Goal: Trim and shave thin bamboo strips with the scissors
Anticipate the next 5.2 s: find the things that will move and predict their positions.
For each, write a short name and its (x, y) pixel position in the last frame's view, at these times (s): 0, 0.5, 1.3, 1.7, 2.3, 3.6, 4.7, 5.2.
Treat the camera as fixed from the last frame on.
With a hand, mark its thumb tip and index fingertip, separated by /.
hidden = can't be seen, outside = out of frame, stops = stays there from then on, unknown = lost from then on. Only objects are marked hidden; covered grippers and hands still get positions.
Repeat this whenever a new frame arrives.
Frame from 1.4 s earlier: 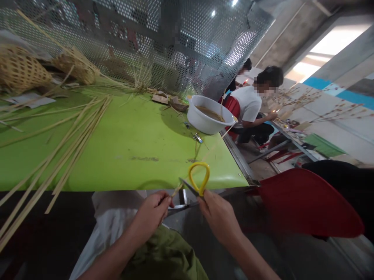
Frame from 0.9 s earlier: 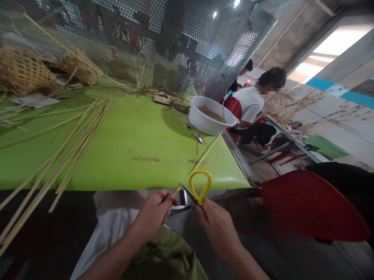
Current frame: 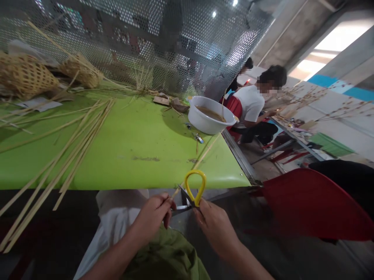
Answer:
scissors with yellow and red handles: (196, 205) (200, 198) (199, 196) (200, 194) (199, 193) (193, 201) (188, 209) (196, 197)

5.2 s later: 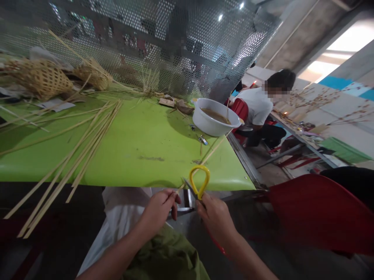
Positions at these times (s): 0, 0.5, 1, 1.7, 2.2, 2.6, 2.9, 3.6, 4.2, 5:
scissors with yellow and red handles: (199, 198) (203, 196) (202, 197) (205, 193) (203, 197) (202, 199) (208, 189) (212, 193) (209, 199) (212, 186)
thin bamboo strip: (188, 179) (188, 179) (188, 181) (187, 184) (184, 188) (183, 189) (185, 190) (185, 192) (183, 193) (179, 195)
left hand: (177, 192)/(179, 204) (178, 194)/(180, 206) (176, 197)/(178, 210) (181, 194)/(184, 204) (179, 198)/(185, 199) (181, 198)/(186, 197) (184, 201)/(189, 195) (175, 210)/(179, 199) (182, 199)/(185, 193) (178, 201)/(181, 191)
right hand: (197, 203)/(198, 207) (202, 201)/(203, 205) (203, 198)/(205, 202) (203, 198)/(205, 203) (204, 199)/(204, 203) (203, 202)/(203, 207) (208, 191)/(208, 196) (212, 198)/(213, 204) (210, 201)/(210, 204) (210, 193)/(212, 198)

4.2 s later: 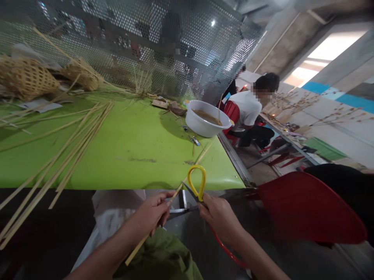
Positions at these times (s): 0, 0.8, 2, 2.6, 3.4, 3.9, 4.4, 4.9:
scissors with yellow and red handles: (200, 200) (203, 186) (194, 200) (203, 185) (200, 191) (200, 193) stops
thin bamboo strip: (175, 194) (170, 197) (171, 196) (166, 207) (163, 205) (162, 207) stops
right hand: (201, 201)/(202, 205) (202, 193)/(204, 199) (195, 203)/(196, 208) (202, 190)/(204, 195) (203, 194)/(203, 197) (201, 196)/(202, 201) stops

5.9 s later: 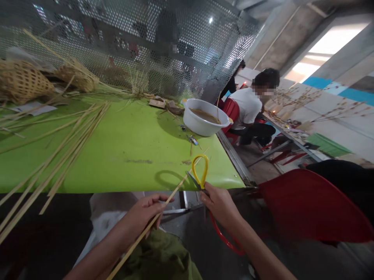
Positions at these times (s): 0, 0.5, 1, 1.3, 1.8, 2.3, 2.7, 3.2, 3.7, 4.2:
scissors with yellow and red handles: (202, 188) (199, 197) (201, 191) (202, 191) (198, 197) (198, 197) (202, 190) (197, 199) (203, 190) (194, 206)
right hand: (202, 193)/(204, 198) (202, 198)/(202, 201) (200, 199)/(202, 203) (200, 199)/(201, 204) (199, 202)/(200, 206) (199, 200)/(200, 204) (201, 197)/(203, 202) (200, 200)/(201, 204) (202, 198)/(204, 204) (198, 205)/(197, 207)

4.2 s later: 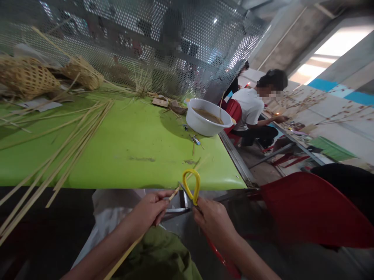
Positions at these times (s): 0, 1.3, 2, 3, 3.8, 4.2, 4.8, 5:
scissors with yellow and red handles: (195, 204) (203, 194) (197, 202) (200, 201) (206, 194) (206, 194) (202, 198) (201, 201)
right hand: (199, 203)/(199, 205) (204, 197)/(205, 202) (199, 204)/(200, 207) (203, 200)/(204, 203) (205, 202)/(206, 207) stops

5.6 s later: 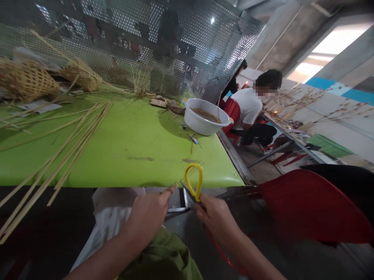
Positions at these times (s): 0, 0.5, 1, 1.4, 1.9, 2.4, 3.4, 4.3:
scissors with yellow and red handles: (197, 200) (213, 177) (212, 180) (200, 189) (210, 178) (184, 154) (180, 144) (180, 144)
thin bamboo strip: (155, 217) (155, 210) (155, 209) (152, 213) (145, 209) (128, 175) (149, 151) (165, 126)
left hand: (165, 199)/(172, 188) (164, 198)/(173, 189) (169, 198)/(174, 191) (172, 197)/(177, 192) (166, 187)/(168, 188) (143, 152)/(146, 158) unknown
right hand: (199, 203)/(200, 209) (212, 180)/(214, 185) (211, 184)/(215, 188) (201, 195)/(203, 199) (204, 179)/(204, 183) (179, 154)/(182, 155) (174, 113)/(170, 121) (175, 115)/(176, 121)

